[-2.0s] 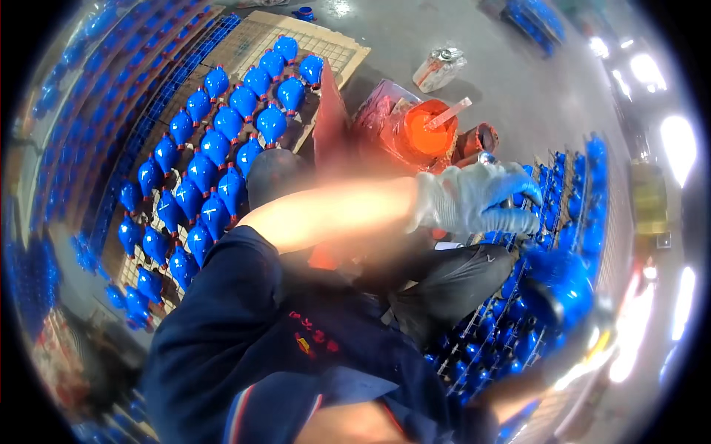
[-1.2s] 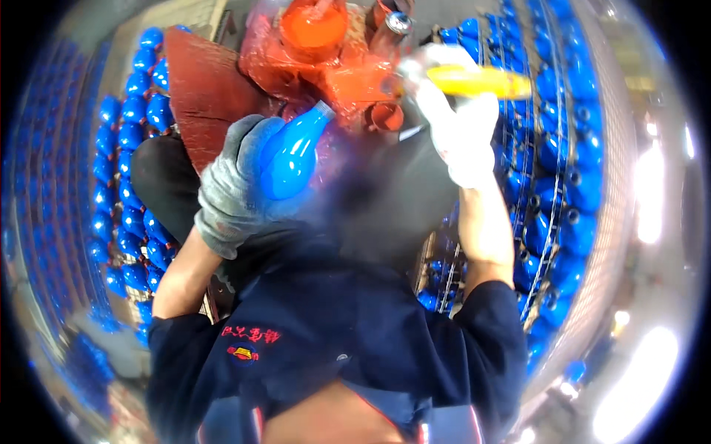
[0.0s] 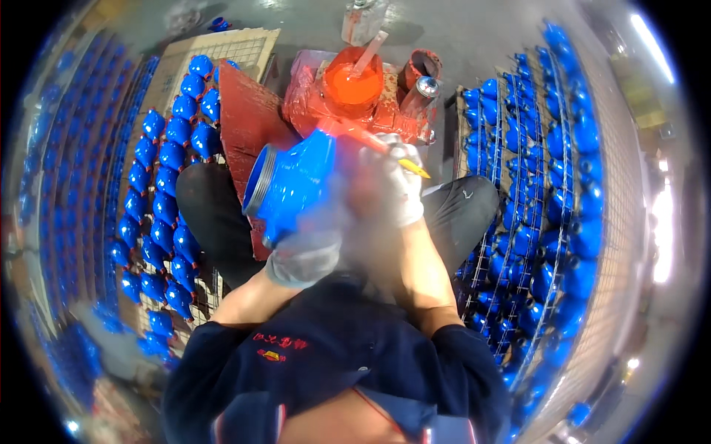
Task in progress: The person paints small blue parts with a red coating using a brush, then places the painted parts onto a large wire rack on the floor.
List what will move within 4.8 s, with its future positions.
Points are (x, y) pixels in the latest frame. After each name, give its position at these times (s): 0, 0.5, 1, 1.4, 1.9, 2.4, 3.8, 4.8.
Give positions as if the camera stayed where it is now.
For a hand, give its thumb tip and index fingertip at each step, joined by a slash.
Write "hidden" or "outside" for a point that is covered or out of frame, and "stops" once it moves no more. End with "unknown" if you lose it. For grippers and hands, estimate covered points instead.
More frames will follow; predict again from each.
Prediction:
yellow-handled paintbrush: (383, 149) (466, 133) (414, 116) (379, 109) (402, 116) (402, 112) (470, 149) (405, 150)
blue metal housing: (293, 183) (289, 114) (289, 108) (250, 124) (294, 119) (326, 183) (286, 156) (281, 174)
left hand: (289, 176)/(347, 178) (261, 85)/(323, 66) (241, 105)/(290, 90) (196, 104)/(239, 78) (308, 131)/(273, 100) (338, 208)/(339, 181) (272, 142)/(303, 122) (260, 149)/(315, 148)
right hand: (383, 157)/(387, 152) (473, 143)/(467, 129) (409, 118)/(409, 113) (377, 110)/(371, 103) (391, 115)/(397, 107) (400, 84)/(410, 99) (467, 139)/(456, 128) (397, 156)/(399, 146)

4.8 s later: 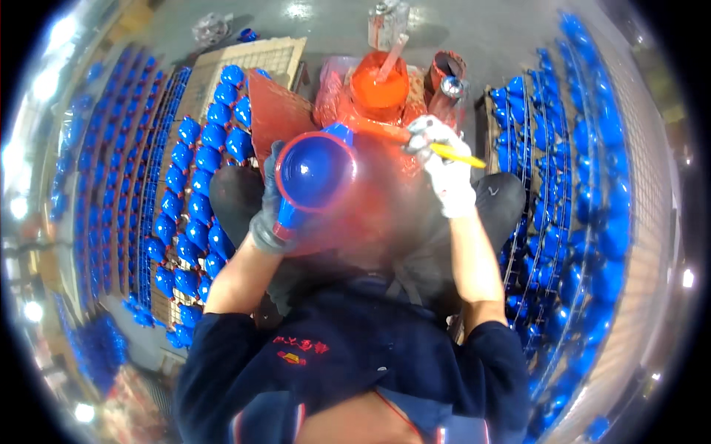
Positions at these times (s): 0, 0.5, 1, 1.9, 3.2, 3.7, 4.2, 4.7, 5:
yellow-handled paintbrush: (420, 143) (490, 93) (478, 63) (653, 348) (408, 70) (447, 145) (404, 148) (412, 162) (397, 148)
blue metal housing: (312, 174) (250, 167) (159, 306) hidden (127, 332) hidden hidden hidden hidden
blue metal housing: hidden hidden hidden hidden (349, 196) (334, 210) (348, 222) (316, 202) (298, 183)
left hand: (286, 148)/(337, 147) (209, 190)/(259, 167) (147, 300)/(139, 312) (306, 165)/(295, 143) (290, 184)/(398, 152) (345, 236)/(325, 178) (348, 239)/(346, 189) (277, 188)/(335, 188) (291, 198)/(338, 180)
right hand: (413, 150)/(414, 140) (471, 111)/(467, 105) (486, 78)/(480, 70) (646, 338)/(653, 324) (407, 104)/(410, 73) (433, 144)/(436, 126) (385, 150)/(397, 151) (408, 183)/(407, 166) (395, 155)/(398, 150)

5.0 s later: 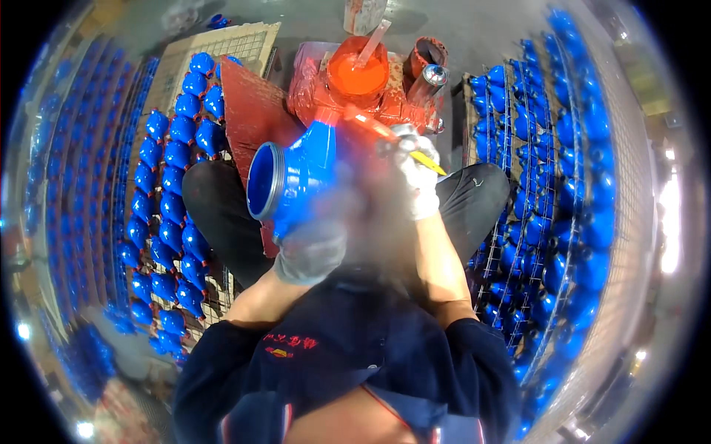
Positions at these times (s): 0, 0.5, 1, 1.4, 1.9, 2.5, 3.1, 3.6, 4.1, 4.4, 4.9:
yellow-handled paintbrush: (398, 142) (392, 101) (400, 102) (393, 77) (415, 144) (402, 143) (367, 109) (407, 121) (425, 107) (401, 105) (411, 123)
blue metal housing: (295, 180) (294, 109) (306, 114) (336, 161) (319, 148) (274, 142) (337, 187) (294, 171) (303, 137) (313, 146) (314, 146)
left hand: (287, 196)/(341, 178) (243, 96)/(305, 76) (301, 121)/(294, 93) (336, 182)/(329, 144) (342, 182)/(304, 121) (260, 131)/(313, 135) (340, 216)/(339, 148) (261, 143)/(314, 139) (271, 126)/(338, 121) (276, 135)/(342, 131) (281, 132)/(348, 133)
right hand: (396, 149)/(399, 144) (384, 99)/(377, 93) (394, 101)/(387, 91) (392, 70)/(403, 75) (374, 154)/(383, 139) (410, 183)/(405, 155) (359, 74)/(380, 94) (396, 128)/(396, 116) (412, 127)/(413, 106) (397, 137)/(389, 120) (411, 151)/(404, 134)

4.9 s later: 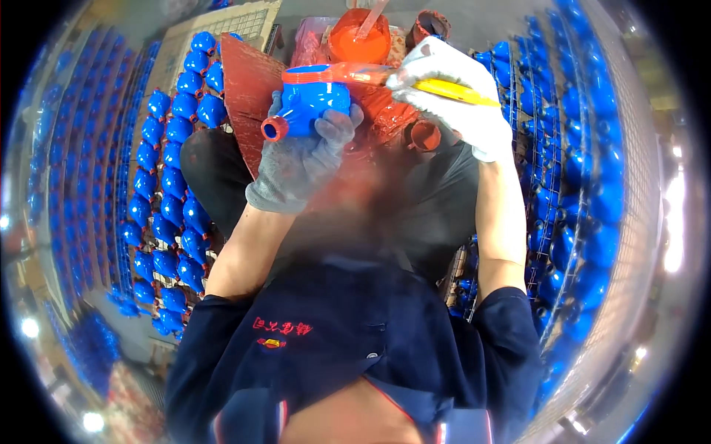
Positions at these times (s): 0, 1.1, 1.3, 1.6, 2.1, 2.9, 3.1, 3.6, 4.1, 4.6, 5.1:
yellow-handled paintbrush: (411, 82) (454, 40) (460, 47) (444, 31) stops
blue metal housing: (311, 105) (315, 51) (315, 48) (287, 29) (149, 114) (179, 311) (157, 315) (136, 335) (132, 318) (115, 295) (124, 289)
red paint-covered board: (249, 98) (249, 98) (249, 98) (249, 98) (269, 67) (238, 30) (254, 49) (106, 176) stops
left hand: (278, 92)/(346, 92) (286, 51)/(323, 59) (321, 66)/(309, 63) (335, 42)/(296, 45) (169, 114)/(189, 149) (190, 311)/(191, 320) (166, 310)/(173, 322) (143, 331)/(145, 348) (128, 319)/(133, 330) (123, 288)/(111, 294) (136, 294)/(120, 287)
right hand: (409, 102)/(400, 83) (451, 33)/(440, 22) (464, 38)/(448, 27) (413, 42)/(408, 33) (296, 116)/(311, 118) (344, 37)/(347, 42) (361, 46)/(368, 50) (241, 65)/(236, 57) (128, 211)/(117, 216) (146, 218)/(139, 232) (146, 219)/(138, 231)

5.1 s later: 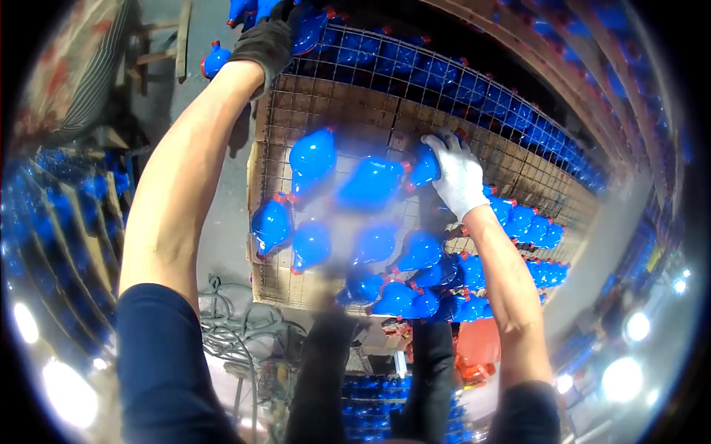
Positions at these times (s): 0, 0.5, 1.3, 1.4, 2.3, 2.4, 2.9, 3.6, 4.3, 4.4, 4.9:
blue metal housing: (312, 161) (312, 161) (335, 122) (365, 87) (329, 37) (329, 37) (329, 37) (329, 37) hidden hidden hidden
blue metal housing: (431, 162) (340, 42) (334, 35) (334, 35) (334, 35) (334, 35) (334, 35) (334, 35) hidden hidden hidden
blue metal housing: (371, 182) (371, 182) (376, 159) (402, 113) (386, 50) (386, 50) (386, 50) (386, 50) hidden hidden hidden
blue metal housing: (470, 200) (470, 200) (470, 200) (470, 200) (462, 176) (466, 149) (478, 93) (487, 98) hidden hidden hidden
blue metal housing: (494, 216) (494, 216) (494, 216) (494, 216) (486, 209) (492, 192) (503, 113) hidden hidden hidden hidden
blue metal housing: (499, 212) (499, 212) (499, 212) (499, 212) (499, 212) (499, 212) (499, 212) (511, 134) hidden hidden hidden
blue metal housing: (520, 221) (520, 221) (520, 221) (520, 221) (520, 221) (520, 221) (520, 221) (538, 174) hidden hidden hidden
blue metal housing: (548, 234) (548, 234) (548, 234) (548, 234) (548, 234) (548, 234) (548, 234) (548, 234) (546, 236) (541, 235) (550, 215)
blue metal housing: (487, 272) (487, 272) (487, 272) (487, 272) (487, 272) (487, 272) (487, 272) (487, 272) (487, 272) (483, 272) (547, 196)
left hand: (285, 44)/(302, 2) (279, 39)/(296, 14) (332, 150)/(352, 97) (360, 113)/(376, 58) (449, 191)/(486, 163) (449, 159)/(485, 130) (482, 124)/(499, 96) (502, 153)/(520, 121) (480, 290)/(500, 274) (475, 282)/(496, 266) (539, 208)/(563, 185)
right hand: (443, 167)/(430, 138) (356, 33)/(352, 13) (401, 169)/(395, 127) (424, 128)/(421, 86) (490, 220)/(497, 188) (496, 198)/(506, 168) (512, 168)/(526, 145) (544, 176)/(554, 152) (549, 246)/(559, 224) (542, 248)/(551, 223) (553, 218)/(564, 199)

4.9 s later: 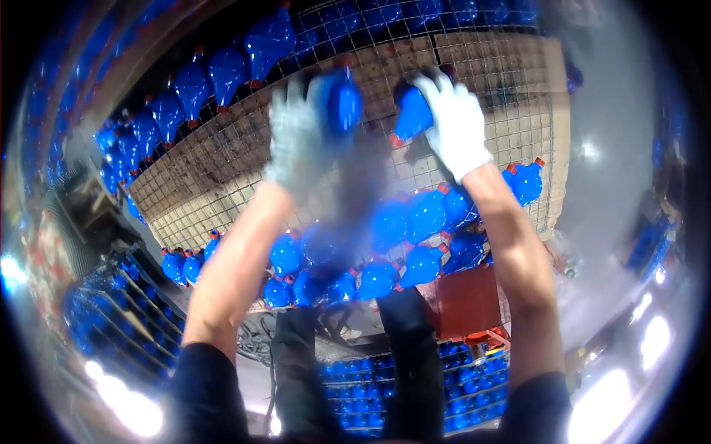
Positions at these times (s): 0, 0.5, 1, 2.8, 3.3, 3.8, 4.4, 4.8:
blue metal housing: (418, 111) (407, 6) hidden hidden hidden hidden hidden hidden
blue metal housing: (333, 105) (316, 21) hidden hidden hidden hidden hidden hidden
blue metal housing: (391, 225) (391, 225) (391, 225) (403, 10) hidden hidden hidden hidden
blue metal housing: (458, 205) (458, 205) (458, 205) (458, 205) (462, 199) (492, 34) (490, 1) hidden
blue metal housing: (497, 193) (497, 193) (497, 193) (497, 193) (490, 194) (482, 200) (512, 93) hidden
left hand: (349, 125)/(340, 71) (328, 36)/outside (356, 116)/(343, 102) (423, 17)/outside (466, 225)/(479, 193) (501, 64)/(499, 17) (495, 12)/outside (507, 18)/outside
right hand: (433, 111)/(413, 75) (410, 14)/outside (473, 34)/(479, 23) outside (493, 218)/(485, 194) (475, 207)/(469, 188) (523, 101)/(512, 71) (544, 21)/outside

